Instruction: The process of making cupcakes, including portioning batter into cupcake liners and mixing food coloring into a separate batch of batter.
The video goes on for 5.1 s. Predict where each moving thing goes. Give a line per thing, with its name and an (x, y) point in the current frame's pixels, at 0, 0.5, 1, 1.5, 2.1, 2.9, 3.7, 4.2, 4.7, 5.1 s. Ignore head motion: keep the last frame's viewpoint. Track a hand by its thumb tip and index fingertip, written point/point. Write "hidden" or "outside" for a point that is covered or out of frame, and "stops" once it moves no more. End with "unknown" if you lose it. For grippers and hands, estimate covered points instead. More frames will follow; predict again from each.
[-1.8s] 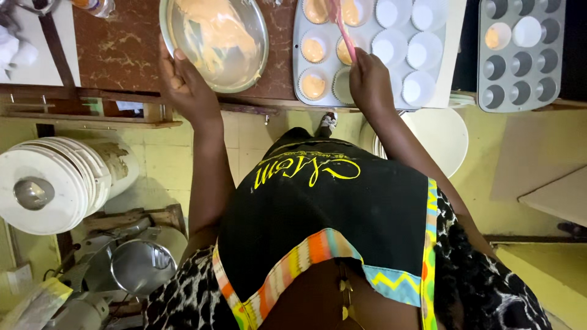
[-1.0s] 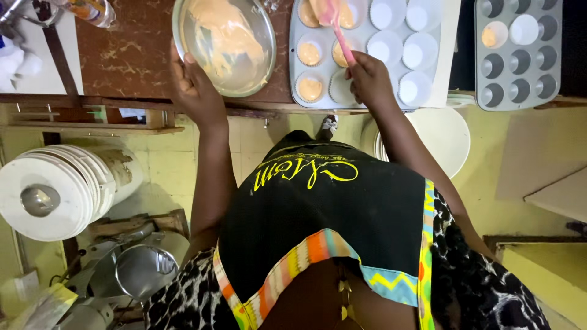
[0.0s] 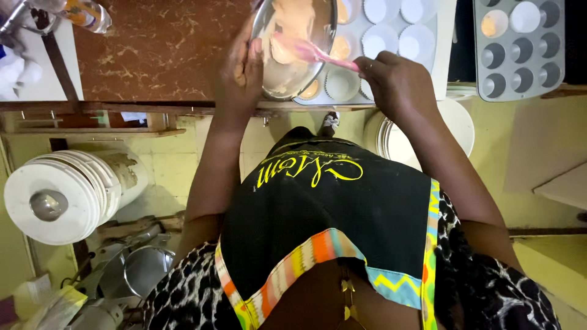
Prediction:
stainless steel mixing bowl: (293, 42) (243, 31) (217, 35) (220, 36) (227, 38) (287, 51) (203, 42) (195, 55) (204, 48) (214, 48)
pink silicone spatula: (321, 56) (350, 39) (366, 23) (360, 28) (366, 19) (320, 51) (328, 53) (322, 55) (323, 57) (325, 50)
left hand: (256, 44)/(259, 12) (208, 45)/(188, 25) (181, 56)/(160, 37) (180, 57)/(162, 36) (187, 53)/(172, 34) (258, 48)/(265, 15) (172, 61)/(153, 41) (164, 76)/(145, 58) (172, 70)/(154, 50) (181, 68)/(167, 47)
right hand: (363, 74)/(357, 64) (365, 84)/(359, 78) (381, 60)/(376, 54) (374, 63)/(372, 52) (379, 61)/(379, 41) (378, 61)/(359, 57) (354, 96)/(347, 76) (352, 95)/(345, 77) (352, 97)/(348, 77) (355, 91)/(349, 73)

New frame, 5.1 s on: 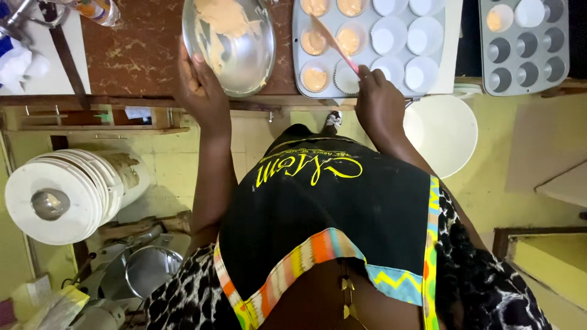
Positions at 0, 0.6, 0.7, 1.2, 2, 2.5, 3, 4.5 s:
stainless steel mixing bowl: (229, 41) (292, 69) (293, 64) (249, 47) (232, 62) (234, 62) (232, 62) (250, 59)
pink silicone spatula: (337, 46) (319, 57) (314, 66) (335, 89) (343, 93) (346, 94) (343, 93) (358, 78)
left hand: (197, 60)/(183, 40) (265, 66)/(273, 42) (264, 65)/(272, 37) (215, 60)/(205, 38) (200, 75)/(187, 55) (201, 76)/(190, 56) (200, 75)/(187, 55) (215, 68)/(207, 47)
right hand: (365, 87)/(360, 69) (364, 73)/(348, 61) (356, 81)/(344, 72) (358, 120)/(345, 114) (362, 124)/(353, 121) (364, 122)/(355, 120) (363, 120)/(354, 119) (383, 117)/(375, 109)

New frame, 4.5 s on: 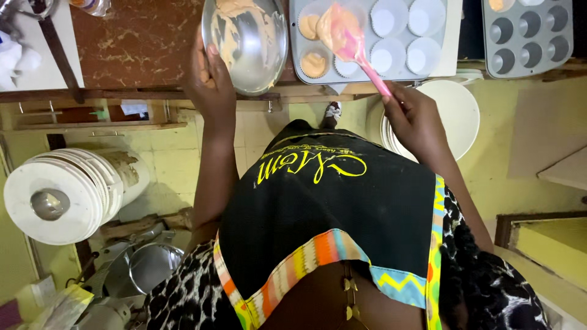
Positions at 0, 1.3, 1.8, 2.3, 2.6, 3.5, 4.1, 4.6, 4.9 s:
stainless steel mixing bowl: (246, 40) (291, 48) (288, 28) (299, 25) (224, 29) (206, 43) (216, 40) (235, 37) (240, 34)
pink silicone spatula: (360, 57) (323, 63) (340, 52) (318, 78) (323, 63) (334, 33) (338, 33) (342, 34) (357, 22)
left hand: (210, 50)/(200, 28) (256, 54)/(259, 38) (246, 40)/(245, 9) (270, 40)/(267, 16) (195, 52)/(177, 31) (178, 69)/(159, 54) (187, 65)/(169, 49) (194, 50)/(180, 33) (202, 46)/(188, 28)
right hand: (387, 96)/(377, 89) (370, 86)/(358, 66) (389, 80)/(378, 64) (357, 98)/(346, 87) (356, 94)/(343, 99) (360, 74)/(357, 57) (363, 73)/(361, 56) (367, 73)/(364, 55) (378, 60)/(376, 40)

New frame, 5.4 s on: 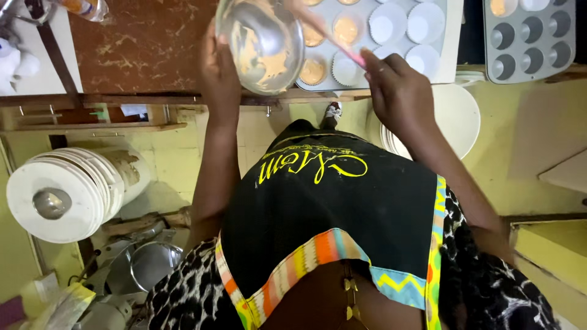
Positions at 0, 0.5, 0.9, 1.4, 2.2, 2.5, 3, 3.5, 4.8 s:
stainless steel mixing bowl: (260, 43) (303, 39) (287, 1) (314, 15) (307, 14) (265, 23) (247, 31) (262, 29) (337, 50)
pink silicone spatula: (332, 39) (333, 23) (313, 56) (350, 51) (376, 73) (365, 81) (363, 80) (366, 73) (341, 50)
left hand: (223, 40)/(216, 19) (265, 32)/outside outside (266, 23)/outside (269, 17)/(268, 6) (231, 37)/(219, 15) (210, 47)/(194, 25) (226, 44)/(211, 20) (282, 31)/outside
right hand: (371, 75)/(364, 50) (411, 64)/(376, 28) (365, 101)/(349, 71) (375, 83)/(362, 93) (396, 116)/(390, 106) (387, 120)/(384, 105) (386, 120)/(385, 101) (390, 115)/(386, 92) (415, 75)/(387, 52)

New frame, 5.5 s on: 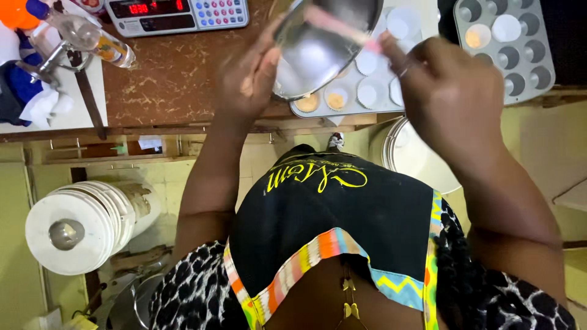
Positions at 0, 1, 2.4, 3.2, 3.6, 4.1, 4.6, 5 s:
stainless steel mixing bowl: (323, 41) (312, 36) (255, 22) (273, 44) (311, 51) (302, 39) (336, 43) (321, 45)
pink silicone spatula: (349, 32) (354, 30) (357, 67) (363, 49) (356, 50) (323, 70) (375, 54) (354, 102)
left hand: (275, 56)/(278, 25) (263, 55)/(269, 27) (213, 45)/(188, 22) (234, 60)/(212, 33) (287, 79)/(290, 54) (269, 38)/(255, 15) (305, 64)/(317, 40) (290, 51)/(285, 69)
right hand: (413, 58)/(383, 34) (405, 67)/(391, 42) (387, 103)/(375, 86) (389, 82)/(384, 63) (394, 79)/(384, 59) (359, 112)/(352, 86) (405, 94)/(400, 70) (379, 133)/(370, 118)

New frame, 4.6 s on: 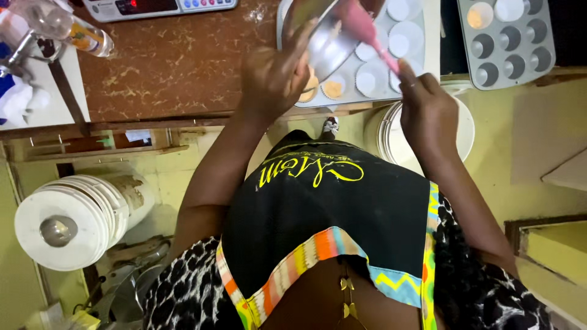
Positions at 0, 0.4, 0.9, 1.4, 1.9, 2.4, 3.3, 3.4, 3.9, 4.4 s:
stainless steel mixing bowl: (332, 32) (316, 32) (271, 44) (276, 43) (289, 40) (292, 26) (298, 24) (312, 29) (249, 39) (190, 90)
pink silicone spatula: (374, 42) (351, 94) (353, 96) (353, 94) (362, 82) (365, 76) (345, 108) (367, 80) (364, 91) (349, 94)
left hand: (298, 55)/(312, 30) (282, 39)/(277, 59) (236, 56)/(227, 32) (243, 57)/(231, 41) (261, 50)/(252, 27) (254, 27)/(237, 2) (267, 31)/(244, 6) (276, 38)/(269, 16) (224, 65)/(213, 40) (167, 124)/(143, 111)
right hand: (405, 86)/(400, 61) (377, 127)/(367, 110) (379, 131)/(376, 113) (377, 128)/(375, 111) (384, 122)/(385, 102) (383, 120)/(382, 100) (374, 138)/(373, 134) (397, 122)/(388, 107) (380, 127)/(384, 115) (370, 127)/(370, 114)

